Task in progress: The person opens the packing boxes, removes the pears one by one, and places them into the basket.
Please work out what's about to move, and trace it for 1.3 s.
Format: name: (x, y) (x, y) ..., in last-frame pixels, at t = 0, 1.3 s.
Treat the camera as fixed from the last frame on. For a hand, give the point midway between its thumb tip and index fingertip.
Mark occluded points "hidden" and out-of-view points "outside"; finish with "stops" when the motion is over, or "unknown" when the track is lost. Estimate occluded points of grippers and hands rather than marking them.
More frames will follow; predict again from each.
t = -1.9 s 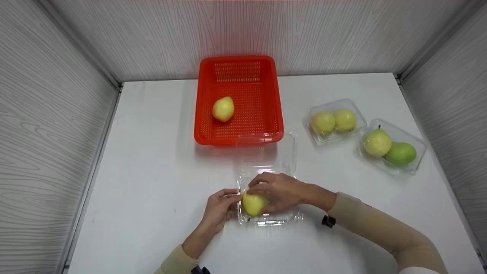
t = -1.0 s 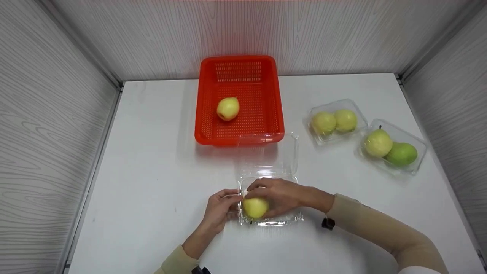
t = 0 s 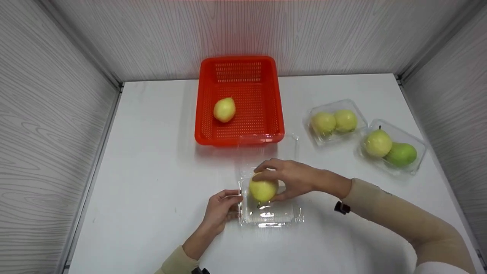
yellow pear: (263, 187) (229, 115)
right hand: (259, 187) (226, 116)

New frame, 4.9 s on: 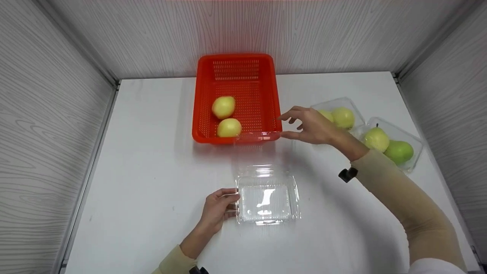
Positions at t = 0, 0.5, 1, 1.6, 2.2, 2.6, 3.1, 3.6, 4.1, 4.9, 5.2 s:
clear plastic clamshell box: (266, 184) (266, 184) (266, 184) (263, 184) (248, 186) (236, 186) (218, 183) (203, 182) (190, 181) (172, 179) (165, 179)
left hand: (236, 189) (236, 189) (236, 190) (233, 189) (218, 189) (205, 188) (187, 187) (172, 185) (160, 185) (141, 184) (136, 185)
right hand: (277, 125) (288, 133) (290, 147) (287, 158) (273, 161) (262, 161) (245, 161) (230, 159) (217, 158) (198, 157) (192, 156)

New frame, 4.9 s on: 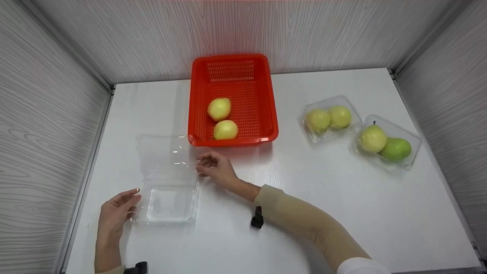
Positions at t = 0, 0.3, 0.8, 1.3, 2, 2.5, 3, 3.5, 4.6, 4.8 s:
clear plastic clamshell box: (169, 183) (162, 184) (158, 183) (160, 183) (158, 179) (158, 175) (158, 168) (156, 158) (153, 137) (153, 132)
left hand: (138, 189) (132, 190) (128, 191) (129, 190) (127, 185) (126, 181) (125, 173) (125, 164) (123, 141) (123, 137)
right hand: (194, 160) (188, 160) (185, 156) (189, 157) (202, 171) (231, 149) (252, 140) (256, 138) stops

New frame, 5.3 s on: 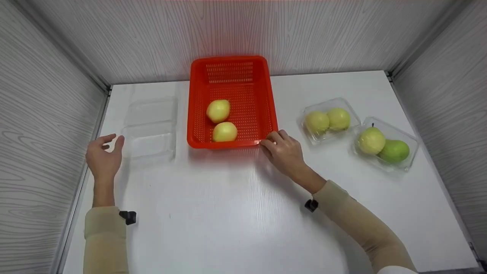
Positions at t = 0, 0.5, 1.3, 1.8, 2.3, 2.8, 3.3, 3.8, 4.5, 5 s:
left hand: (116, 133) (140, 151) (144, 152) (146, 151) (150, 145) (173, 137) (201, 139) (217, 142) stops
right hand: (258, 139) (258, 139) (258, 139) (258, 139) (258, 138) (259, 139) (270, 139) (300, 135) (325, 123) (325, 122)

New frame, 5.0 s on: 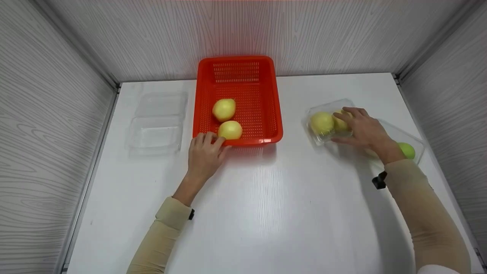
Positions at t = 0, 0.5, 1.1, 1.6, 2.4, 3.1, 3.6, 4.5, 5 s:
clear box with two yellow pears: (334, 122) (330, 125) (322, 134) (314, 143) (303, 162) (292, 176) (286, 184) (280, 187) (280, 187)
left hand: (224, 140) (224, 140) (224, 140) (224, 140) (224, 140) (224, 140) (224, 140) (250, 158) (267, 182)
right hand: (330, 123) (326, 127) (318, 137) (312, 149) (304, 169) (294, 185) (287, 192) (288, 189) (292, 189)

